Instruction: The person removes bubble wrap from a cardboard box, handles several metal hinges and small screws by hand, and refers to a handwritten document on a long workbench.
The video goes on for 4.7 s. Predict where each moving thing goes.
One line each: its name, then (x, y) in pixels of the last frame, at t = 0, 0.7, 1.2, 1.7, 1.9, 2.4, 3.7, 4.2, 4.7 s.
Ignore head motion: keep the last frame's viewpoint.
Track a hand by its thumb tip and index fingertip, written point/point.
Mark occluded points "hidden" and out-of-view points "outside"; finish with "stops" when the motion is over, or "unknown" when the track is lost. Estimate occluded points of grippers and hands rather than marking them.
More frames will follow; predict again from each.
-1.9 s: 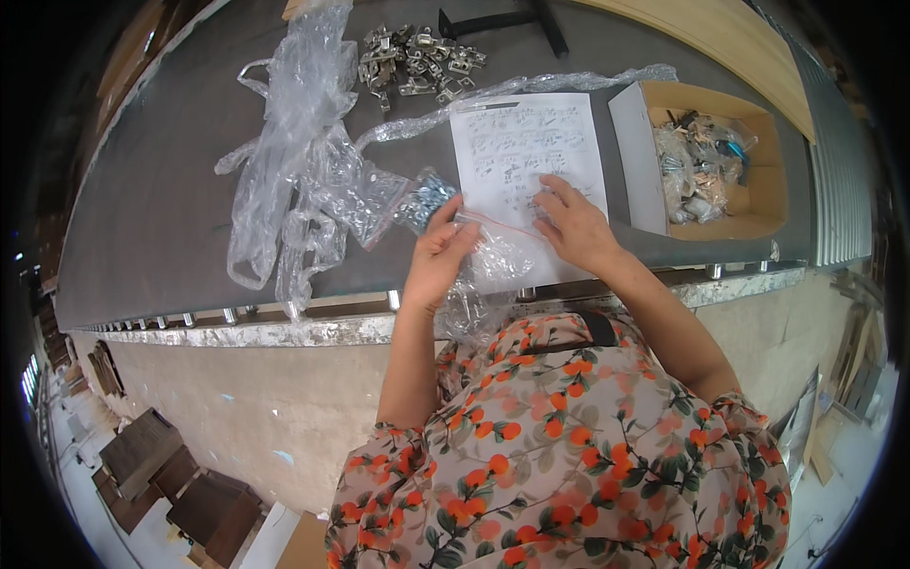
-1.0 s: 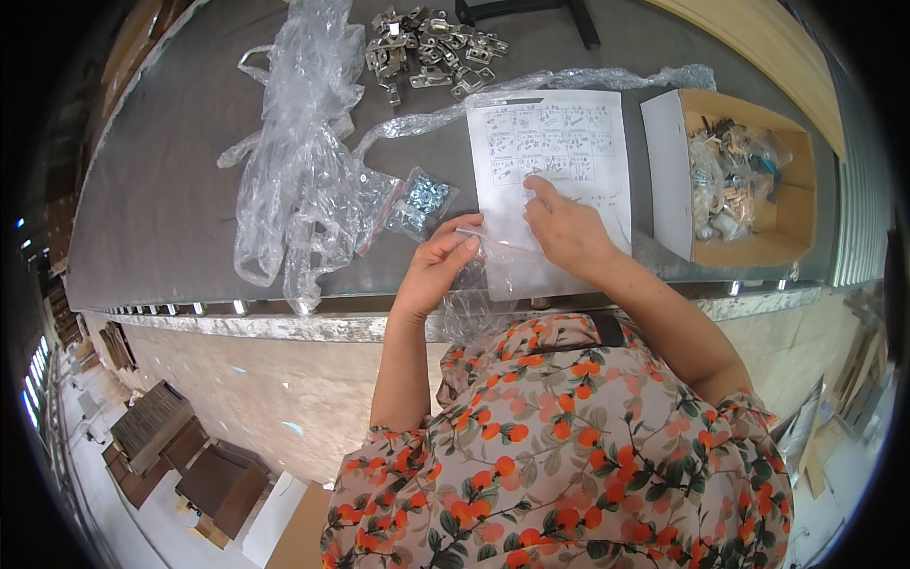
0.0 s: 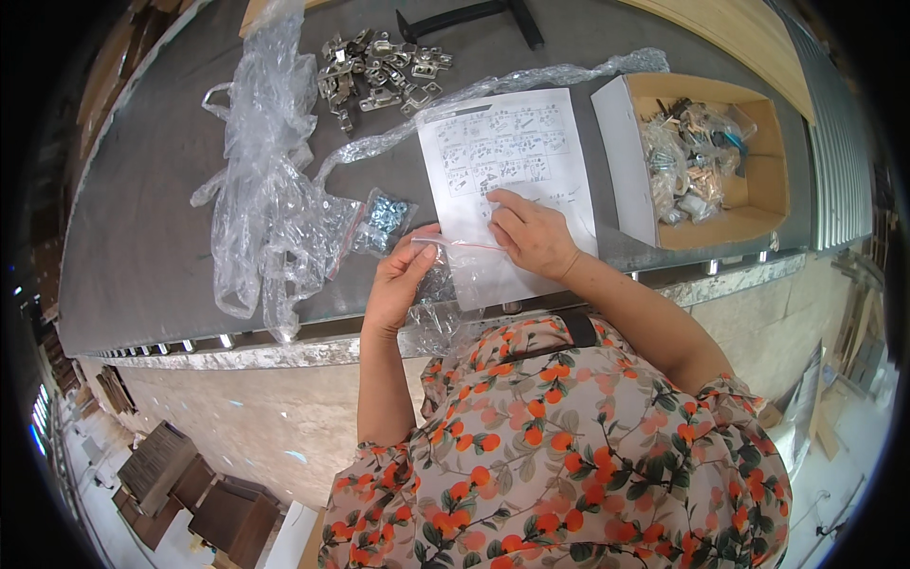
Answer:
clear zip bag with red seal: (454, 293) (460, 292) (465, 291) (468, 291) (471, 291) (473, 293) (487, 292) (495, 290) (499, 292)
left hand: (432, 249)/(443, 243) (438, 248)/(448, 241) (442, 248)/(452, 242) (445, 248)/(456, 244) (449, 247)/(459, 247) (449, 248)/(460, 243) (470, 256)/(473, 251) (478, 257)/(478, 252) (481, 258)/(482, 253)

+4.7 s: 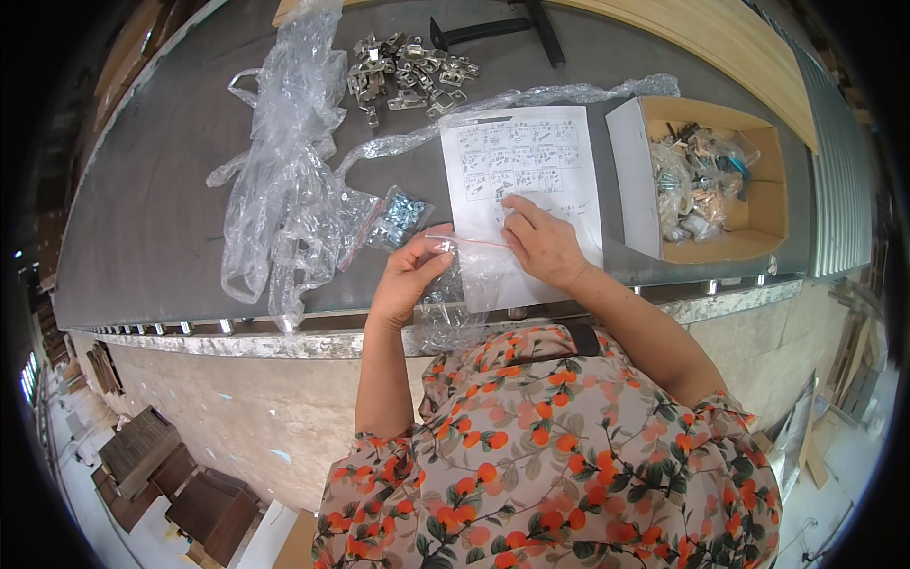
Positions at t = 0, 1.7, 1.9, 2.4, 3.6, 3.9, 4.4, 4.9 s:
clear zip bag with red seal: (464, 290) (460, 286) (459, 287) (459, 288) (480, 271) (486, 271) stops
white handwritten paper document: (523, 206) (523, 206) (523, 206) (523, 206) (523, 206) (523, 206) (523, 206) (541, 198)
left hand: (450, 257)/(451, 253) (446, 238)/(458, 237) (447, 238)/(459, 237) (449, 240)/(460, 239) (455, 242)/(455, 232) (452, 225)/(451, 216) (453, 220)/(451, 214) (451, 217)/(449, 212)
right hand: (511, 235)/(514, 226) (524, 237)/(526, 230) (524, 237)/(526, 229) (526, 240)/(528, 231) (611, 277)/(626, 253) (598, 265)/(614, 239) (597, 254)/(607, 234) (598, 247)/(592, 246)

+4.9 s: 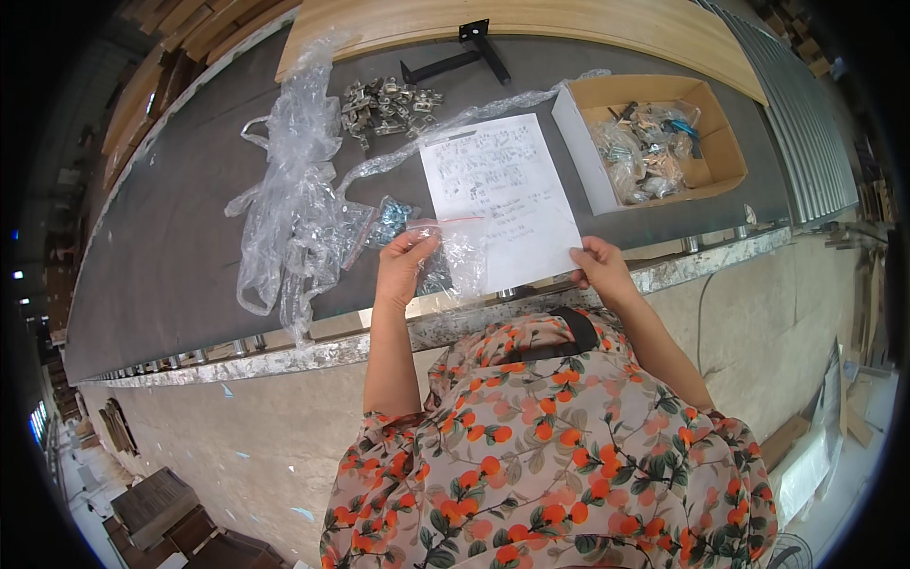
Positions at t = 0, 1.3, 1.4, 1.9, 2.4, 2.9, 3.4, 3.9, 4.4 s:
clear zip bag with red seal: (449, 259) (428, 230) (428, 230) (428, 230) (428, 230) (428, 230) (428, 230) hidden hidden
white handwritten paper document: (500, 203) (534, 189) (540, 186) (575, 168) (597, 174) (661, 242) (662, 315) (677, 382) (683, 358)
left hand: (433, 241)/(432, 237) (409, 222)/(390, 205) (411, 222)/(383, 203) (406, 213)/(375, 187) (453, 176)/(423, 149) (583, 249)/(584, 232) (620, 313)/(618, 309) (615, 322)/(612, 323) (601, 319)/(598, 320)
right hand: (574, 250)/(569, 252) (611, 246)/(601, 242) (617, 244)/(608, 239) (648, 238)/(638, 234) (656, 258)/(644, 255) (672, 312)/(662, 306) (643, 350)/(636, 341) (664, 416)/(655, 416) (671, 383)/(663, 378)

